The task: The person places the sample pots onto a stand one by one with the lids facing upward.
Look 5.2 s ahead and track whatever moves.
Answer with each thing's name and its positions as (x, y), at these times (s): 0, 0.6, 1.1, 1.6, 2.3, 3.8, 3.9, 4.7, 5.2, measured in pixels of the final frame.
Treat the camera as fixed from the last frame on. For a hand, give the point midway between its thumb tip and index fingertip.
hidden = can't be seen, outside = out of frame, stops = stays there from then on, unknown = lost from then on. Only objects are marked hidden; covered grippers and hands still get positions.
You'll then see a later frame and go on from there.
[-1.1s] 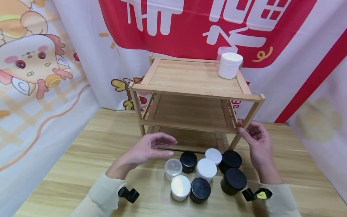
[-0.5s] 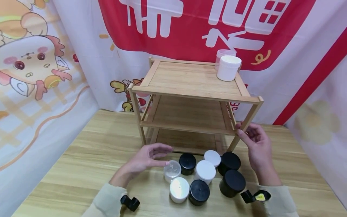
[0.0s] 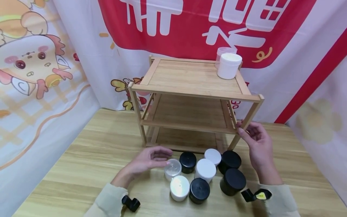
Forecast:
clear plastic pot: (173, 169) (173, 169) (173, 169) (173, 169) (173, 169) (171, 163) (171, 162) (180, 136) (192, 121)
left hand: (168, 157) (168, 158) (168, 164) (169, 167) (171, 168) (169, 161) (169, 159) (177, 133) (189, 116)

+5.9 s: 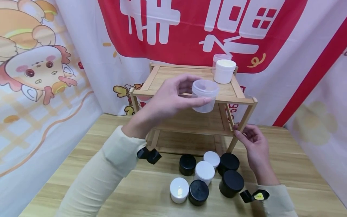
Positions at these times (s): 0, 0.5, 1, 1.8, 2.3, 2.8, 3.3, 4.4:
clear plastic pot: (205, 96) (210, 87) (214, 83) (220, 76) (226, 77) (227, 81) stops
left hand: (203, 90) (208, 80) (212, 77) (218, 70) (223, 72) (225, 76) (225, 76) (218, 86)

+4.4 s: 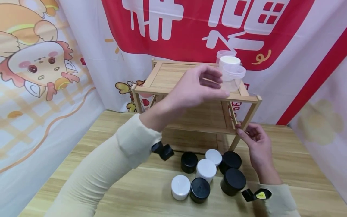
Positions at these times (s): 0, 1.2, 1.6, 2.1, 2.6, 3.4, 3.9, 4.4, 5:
left hand: (221, 84) (191, 141) (178, 149) (179, 153) (184, 155) (188, 160) stops

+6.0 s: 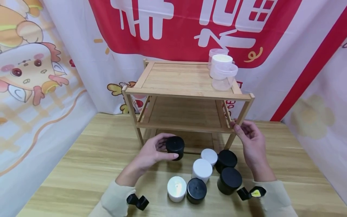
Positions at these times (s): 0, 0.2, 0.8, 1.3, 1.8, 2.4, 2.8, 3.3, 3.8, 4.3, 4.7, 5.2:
small black pot: (175, 148) (173, 145) (167, 141) (162, 140) (161, 140) (165, 125) (170, 109) (172, 92) (173, 78) (180, 73) (184, 71) (185, 65)
left hand: (174, 145) (171, 142) (166, 137) (161, 136) (160, 136) (165, 122) (169, 106) (171, 88) (173, 74) (179, 68) (184, 66) (184, 60)

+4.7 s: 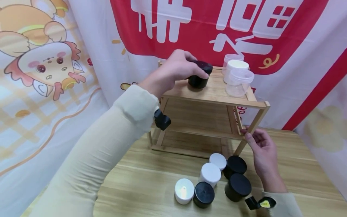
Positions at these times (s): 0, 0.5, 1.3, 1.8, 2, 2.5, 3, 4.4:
small black pot: (200, 74) (201, 68) (205, 66) (209, 66) (211, 65) (211, 68) (213, 67) (215, 65)
left hand: (200, 69) (201, 63) (205, 60) (209, 61) (210, 61) (211, 63) (212, 62) (212, 60)

